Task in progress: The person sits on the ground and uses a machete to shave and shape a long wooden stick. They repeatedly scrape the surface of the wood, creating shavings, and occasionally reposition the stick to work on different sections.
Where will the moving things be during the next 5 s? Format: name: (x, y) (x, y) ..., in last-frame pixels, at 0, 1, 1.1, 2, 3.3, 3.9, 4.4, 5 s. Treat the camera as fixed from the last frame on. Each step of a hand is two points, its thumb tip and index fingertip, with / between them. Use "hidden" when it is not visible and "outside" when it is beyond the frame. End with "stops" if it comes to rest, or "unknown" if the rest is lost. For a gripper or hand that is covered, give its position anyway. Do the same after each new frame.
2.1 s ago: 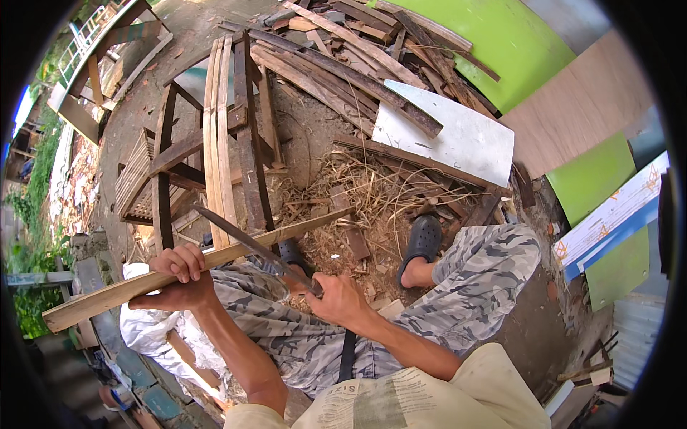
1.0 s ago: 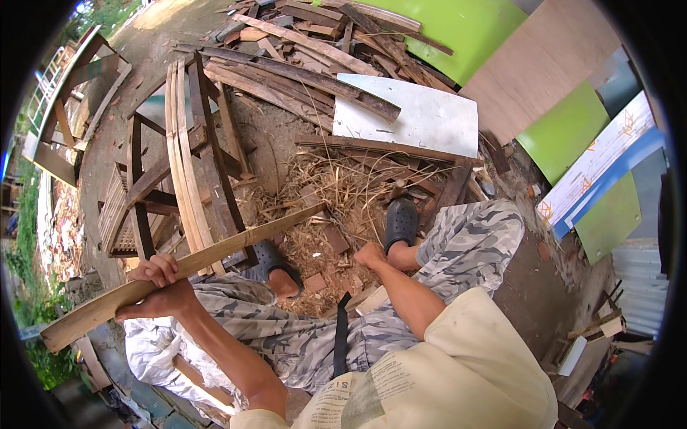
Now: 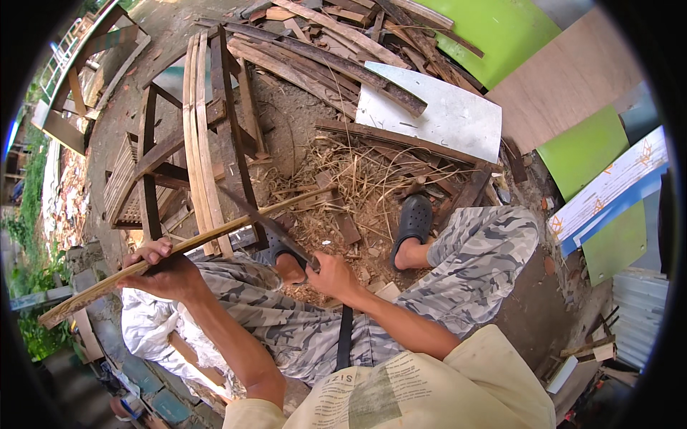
long split bamboo stick: (204, 238) (205, 239) (204, 239) (211, 240) (193, 241) (157, 118) (320, 28) (385, 107)
dark-bladed machete: (268, 225) (244, 229) (273, 214) (287, 213) (336, 211) (316, 120) (360, 56) (435, 64)
left hand: (120, 291)/(132, 254) (114, 279)/(133, 262) (115, 279)/(135, 262) (121, 287)/(142, 259) (117, 263)/(134, 241) (75, 95)/(118, 67) unknown
right hand: (309, 266)/(317, 265) (295, 266)/(303, 262) (302, 262)/(310, 259) (316, 257)/(324, 257) (340, 249)/(346, 249) (325, 169)/(346, 170) (350, 154)/(368, 148) (378, 126)/(388, 133)

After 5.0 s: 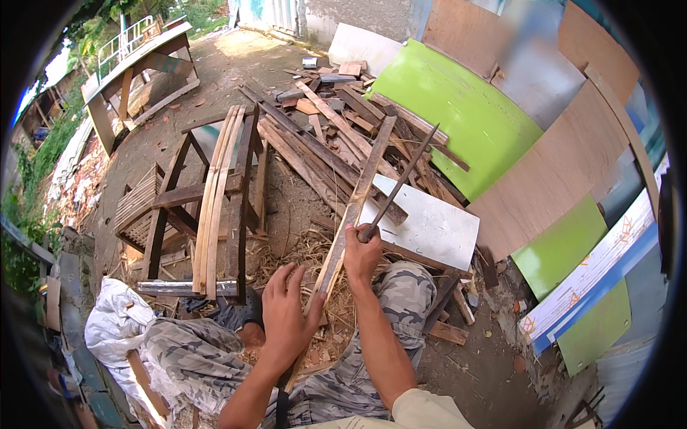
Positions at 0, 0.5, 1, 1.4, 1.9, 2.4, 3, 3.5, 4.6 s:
long split bamboo stick: (352, 212) (280, 270) (221, 259) (167, 266) (149, 272) (150, 282) (174, 275) (189, 272) (188, 268)
dark-bladed machete: (401, 180) (360, 198) (305, 192) (360, 239) (341, 236) (352, 246) (351, 270) (335, 289) (219, 269)
left hand: (323, 296)/(302, 268) (160, 357)/(189, 308) (130, 267)/(155, 266) (60, 270)/(81, 267) (61, 268)/(81, 259) (64, 284)/(83, 272) (92, 265)/(116, 261) (91, 259)/(116, 258) (115, 248)/(136, 262)
right hand: (348, 226)/(356, 233) (321, 234)/(325, 244) (289, 244)/(295, 253) (351, 265)/(367, 271) (352, 257)/(357, 254) (365, 266)/(369, 261) (362, 288)/(376, 288) (343, 309)/(359, 312) (255, 329)/(269, 330)

